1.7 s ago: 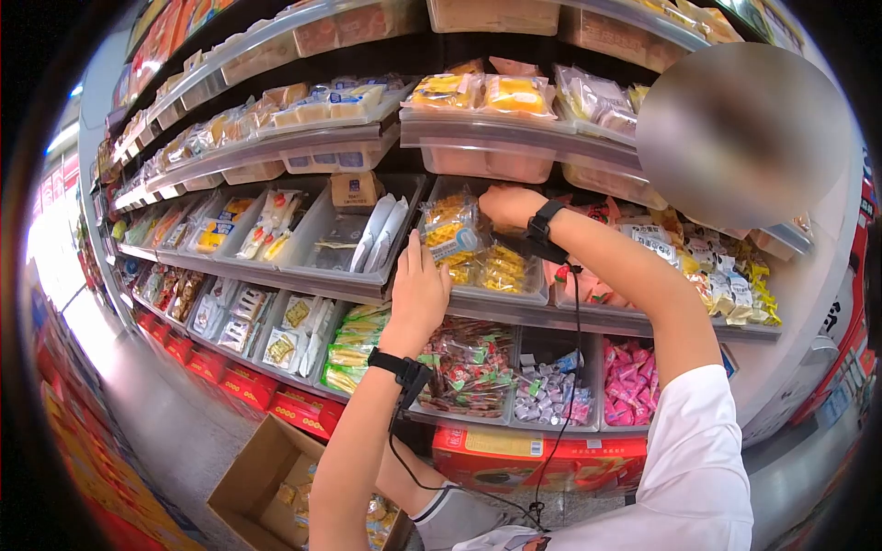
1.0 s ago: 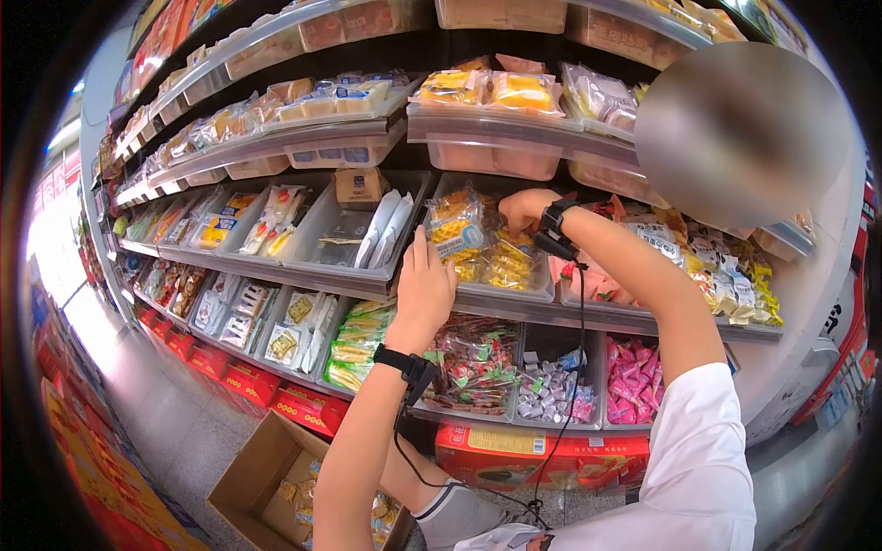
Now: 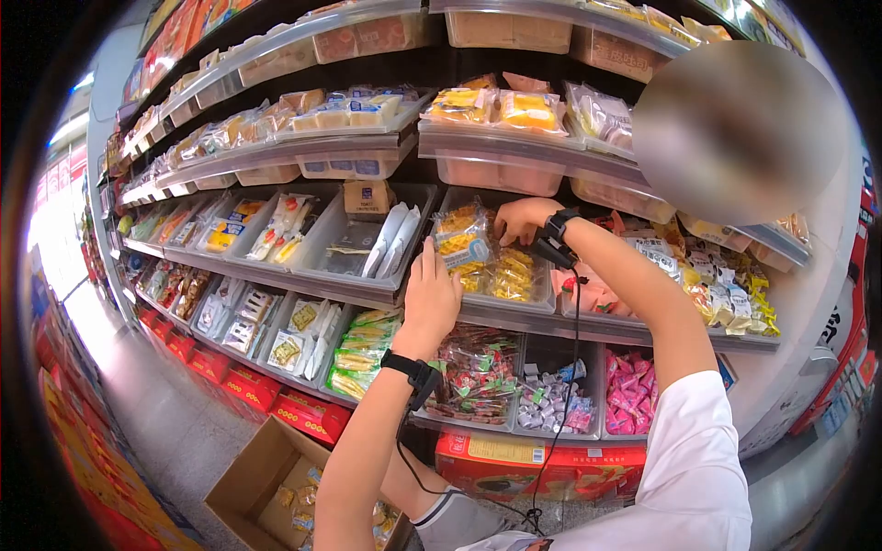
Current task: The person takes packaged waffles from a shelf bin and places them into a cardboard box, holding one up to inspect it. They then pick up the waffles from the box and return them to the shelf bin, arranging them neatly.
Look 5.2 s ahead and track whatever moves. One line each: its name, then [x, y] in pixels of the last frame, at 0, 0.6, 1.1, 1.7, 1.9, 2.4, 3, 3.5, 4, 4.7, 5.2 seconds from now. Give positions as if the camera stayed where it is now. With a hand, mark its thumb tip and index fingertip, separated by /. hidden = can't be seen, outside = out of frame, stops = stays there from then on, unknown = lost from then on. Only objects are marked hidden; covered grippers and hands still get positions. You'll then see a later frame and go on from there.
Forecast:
clear waffle packet with blue label: [462, 236] [464, 237] [464, 235] [477, 235] [465, 239] [460, 240] [465, 225] [471, 217] [454, 230] stops
left hand: [456, 278]/[437, 253] [456, 276]/[440, 251] [450, 272]/[445, 243] [469, 260]/[461, 239] [460, 265]/[452, 250] [455, 256]/[449, 218] [503, 230]/[502, 200] [486, 233]/[485, 205] [500, 258]/[483, 226] [495, 258]/[497, 229] [518, 267]/[517, 242]
right hand: [502, 252]/[502, 238] [498, 261]/[504, 252] [498, 239]/[488, 225] [483, 243]/[480, 203] [477, 249]/[467, 209] [478, 260]/[467, 229] [524, 228]/[516, 203] [516, 221]/[511, 202] [524, 237]/[527, 222] [513, 242]/[512, 223] [519, 213]/[514, 208]

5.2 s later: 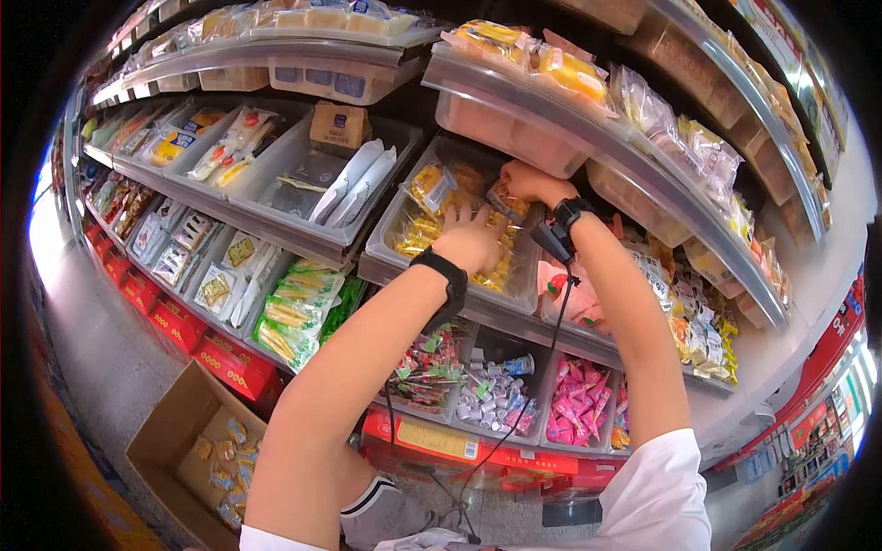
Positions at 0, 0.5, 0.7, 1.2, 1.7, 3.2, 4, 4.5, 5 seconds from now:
clear waffle packet with blue label: [433, 187] [433, 187] [433, 187] [433, 187] [433, 187] [433, 187] [428, 181] [435, 187] [496, 175]
left hand: [500, 249]/[503, 219] [504, 246]/[501, 219] [504, 246]/[501, 220] [503, 250]/[501, 223] [504, 247]/[503, 220] [504, 255]/[500, 218] [464, 219]/[461, 190] [412, 203]/[414, 178] [479, 268]/[465, 226]
right hand: [513, 186]/[507, 179] [506, 189]/[501, 181] [503, 196]/[500, 189] [499, 204]/[497, 197] [493, 201]/[486, 199] [524, 204]/[493, 186] [475, 187]/[454, 163] [450, 207]/[445, 171] [499, 181]/[506, 150]

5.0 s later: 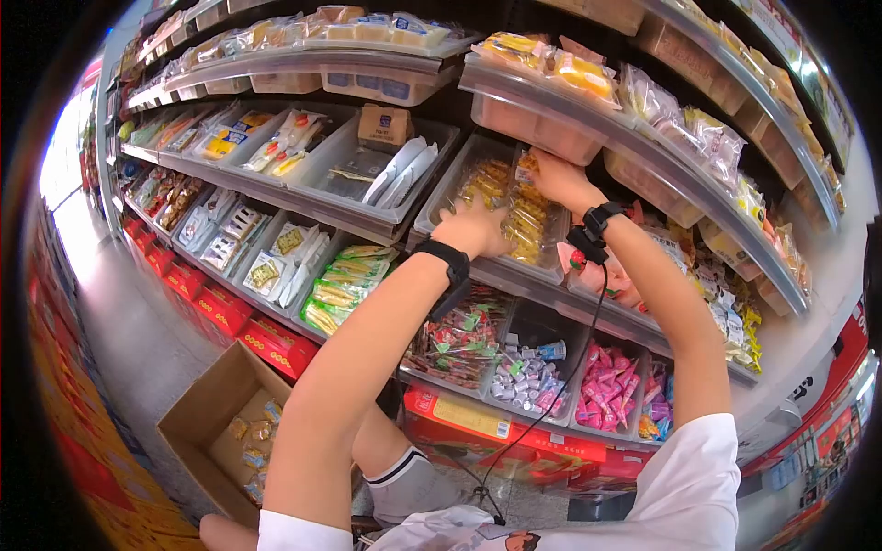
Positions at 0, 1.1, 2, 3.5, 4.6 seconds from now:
small wrapped yellow waffle packet: hidden hidden hidden [272, 451] [246, 382]
left hand: [511, 244]/[499, 209] [504, 237]/[507, 222] [501, 232]/[497, 198] [270, 465]/[269, 467] [244, 400]/[241, 387]
right hand: [528, 171]/[533, 144] [535, 174]/[529, 156] [517, 180]/[521, 177] [279, 447]/[281, 447] [252, 391]/[250, 365]

